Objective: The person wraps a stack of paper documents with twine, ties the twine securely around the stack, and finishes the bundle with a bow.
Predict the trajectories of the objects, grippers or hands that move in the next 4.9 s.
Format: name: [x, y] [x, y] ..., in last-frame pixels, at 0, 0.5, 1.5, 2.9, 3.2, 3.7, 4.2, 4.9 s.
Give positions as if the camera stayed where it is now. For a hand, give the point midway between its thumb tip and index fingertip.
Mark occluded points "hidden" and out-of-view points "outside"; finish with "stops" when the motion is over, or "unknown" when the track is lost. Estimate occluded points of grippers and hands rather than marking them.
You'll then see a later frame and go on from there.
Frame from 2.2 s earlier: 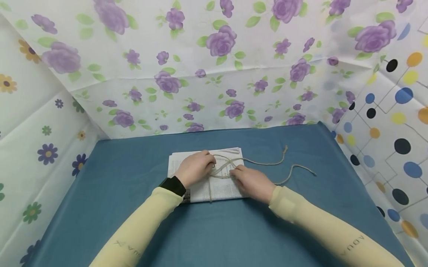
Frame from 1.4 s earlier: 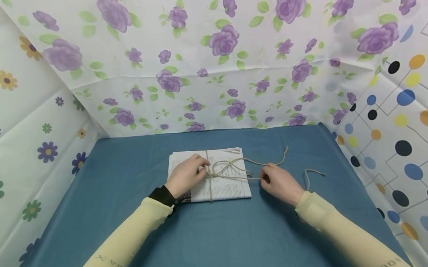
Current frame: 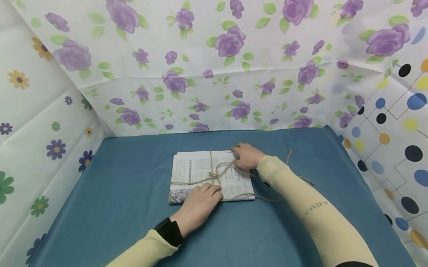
stack of printed papers: [211, 177] [215, 176] [227, 172] stops
length of brown twine: [217, 175] [219, 175] [224, 172] [223, 173] [223, 172] [227, 169] [233, 168] [229, 166]
left hand: [218, 198] [211, 196] [199, 175] [202, 180] [200, 177] [186, 164] [174, 167] [158, 165]
right hand: [229, 154] [235, 158] [249, 183] [236, 183] [238, 178] [248, 167] [259, 165] [270, 157]

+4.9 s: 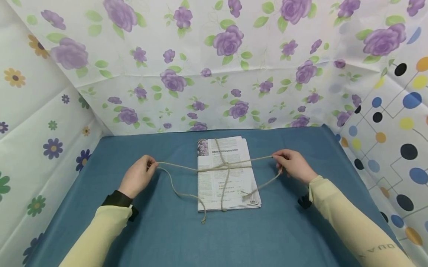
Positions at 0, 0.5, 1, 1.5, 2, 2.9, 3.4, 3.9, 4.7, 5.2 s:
left hand: [156, 164] [153, 161] [159, 176] [181, 172] [205, 176] [185, 178] [181, 175] [181, 175] [196, 176] [193, 178]
right hand: [268, 156] [274, 155] [274, 168] [255, 168] [230, 175] [234, 172] [238, 171] [239, 173] [243, 174] [245, 171]

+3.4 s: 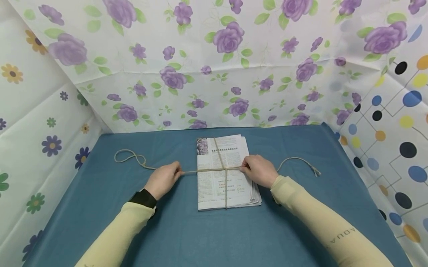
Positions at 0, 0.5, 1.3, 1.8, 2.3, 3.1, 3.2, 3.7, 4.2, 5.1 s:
left hand: [181, 173] [181, 173] [196, 174] [192, 176] [193, 175] [160, 165] [156, 163] [162, 151] [184, 147] [180, 143]
right hand: [238, 169] [239, 171] [243, 172] [244, 170] [242, 171] [239, 170] [237, 171] [235, 171] [215, 156] [226, 139]

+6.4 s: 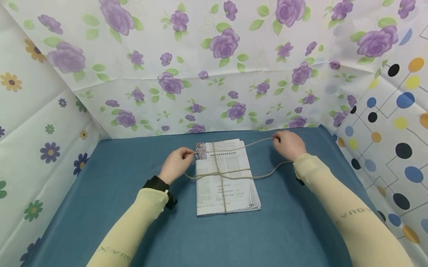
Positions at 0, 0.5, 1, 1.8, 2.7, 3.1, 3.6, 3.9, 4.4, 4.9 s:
right hand: [268, 139] [272, 135] [278, 145] [278, 167] [266, 177] [269, 171] [265, 157] [259, 142] [238, 132] [216, 138]

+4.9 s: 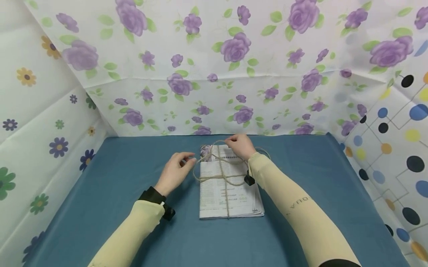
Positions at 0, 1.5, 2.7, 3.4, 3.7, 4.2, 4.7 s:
left hand: [193, 157] [210, 166] [195, 161] [169, 171] [155, 171] [141, 164] [189, 171]
right hand: [222, 140] [249, 153] [257, 164] [288, 168] [296, 168] [299, 168] [253, 170]

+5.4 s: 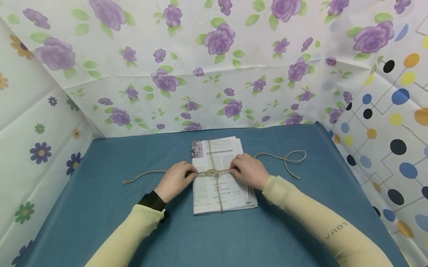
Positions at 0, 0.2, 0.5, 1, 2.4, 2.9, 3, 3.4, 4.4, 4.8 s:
left hand: [196, 174] [197, 174] [195, 174] [190, 176] [176, 170] [176, 169] [178, 163] [191, 156] [201, 158] [197, 157]
right hand: [227, 170] [232, 168] [238, 167] [241, 167] [245, 169] [240, 171] [241, 170] [242, 171] [215, 156] [224, 156]

